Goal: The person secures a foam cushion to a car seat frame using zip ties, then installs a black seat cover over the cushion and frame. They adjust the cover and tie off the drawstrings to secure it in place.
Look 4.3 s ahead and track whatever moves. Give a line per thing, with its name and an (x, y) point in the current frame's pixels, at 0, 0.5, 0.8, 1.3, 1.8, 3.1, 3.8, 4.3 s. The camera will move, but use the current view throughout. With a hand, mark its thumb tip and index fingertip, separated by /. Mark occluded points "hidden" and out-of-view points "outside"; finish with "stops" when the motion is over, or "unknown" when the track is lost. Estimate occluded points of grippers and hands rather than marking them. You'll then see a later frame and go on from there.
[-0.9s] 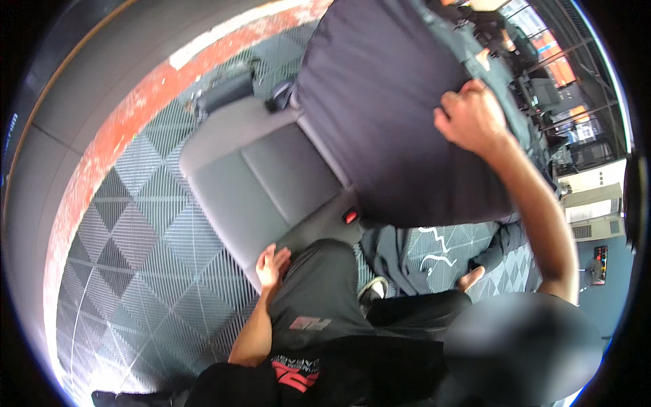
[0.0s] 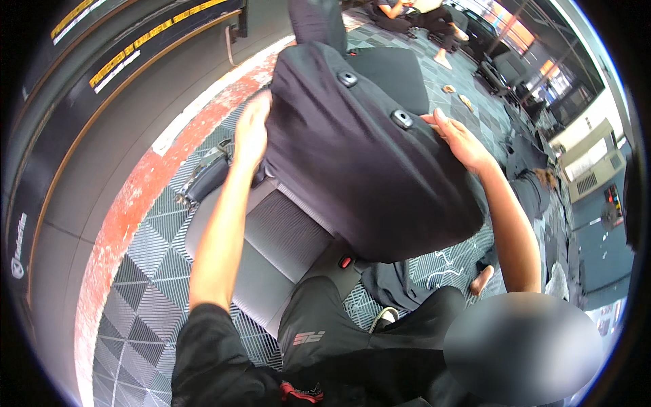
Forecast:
black fabric seat cover: (366, 158) (370, 160) (357, 157) (366, 160) (374, 170) (359, 154) (355, 183) (361, 187)
left hand: (265, 103)/(269, 99) (278, 42)/(289, 51) (252, 62)/(258, 65) (270, 83)/(266, 77) (269, 97)/(269, 96) (267, 179)/(277, 184) (265, 188)/(275, 197) (268, 188)/(273, 197)
right hand: (435, 113)/(424, 120) (496, 179)/(467, 179) (485, 243)/(474, 219) (440, 266)/(440, 242) (430, 279)/(426, 260) (328, 99)/(331, 105) (294, 156)/(299, 163) (303, 142)/(309, 149)

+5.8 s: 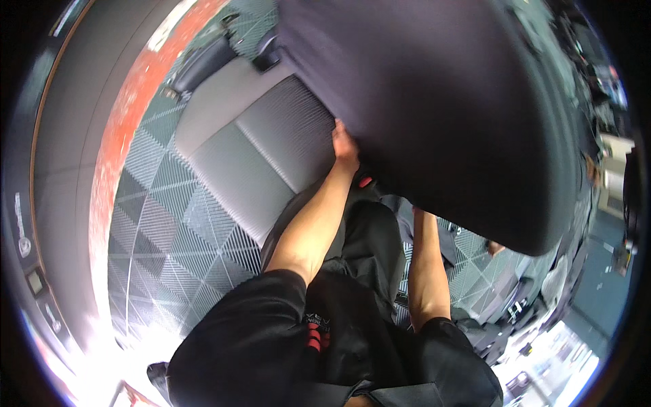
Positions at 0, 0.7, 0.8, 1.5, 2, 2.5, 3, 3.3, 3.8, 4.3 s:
black fabric seat cover: (442, 107) (456, 68) (444, 59) (458, 62) (445, 64) (452, 85) (431, 75) (408, 75) (371, 111) (362, 134)
left hand: (340, 118)/(353, 118) (341, 96)/(345, 104) (347, 98)/(345, 102) (343, 96)/(363, 99) (293, 56)/(291, 55) (282, 58)/(276, 66) (329, 102)/(356, 97) (321, 98)/(350, 98) (352, 81)/(369, 85) (526, 45)/(494, 27)
right hand: (439, 175)/(433, 166) (452, 179)/(445, 177) (448, 173)/(439, 171) (451, 180)/(444, 176) (462, 185)/(453, 183) (459, 188)/(451, 189) (442, 176)/(435, 181) (419, 154)/(415, 159) (396, 107)/(397, 111) (391, 103)/(388, 107)

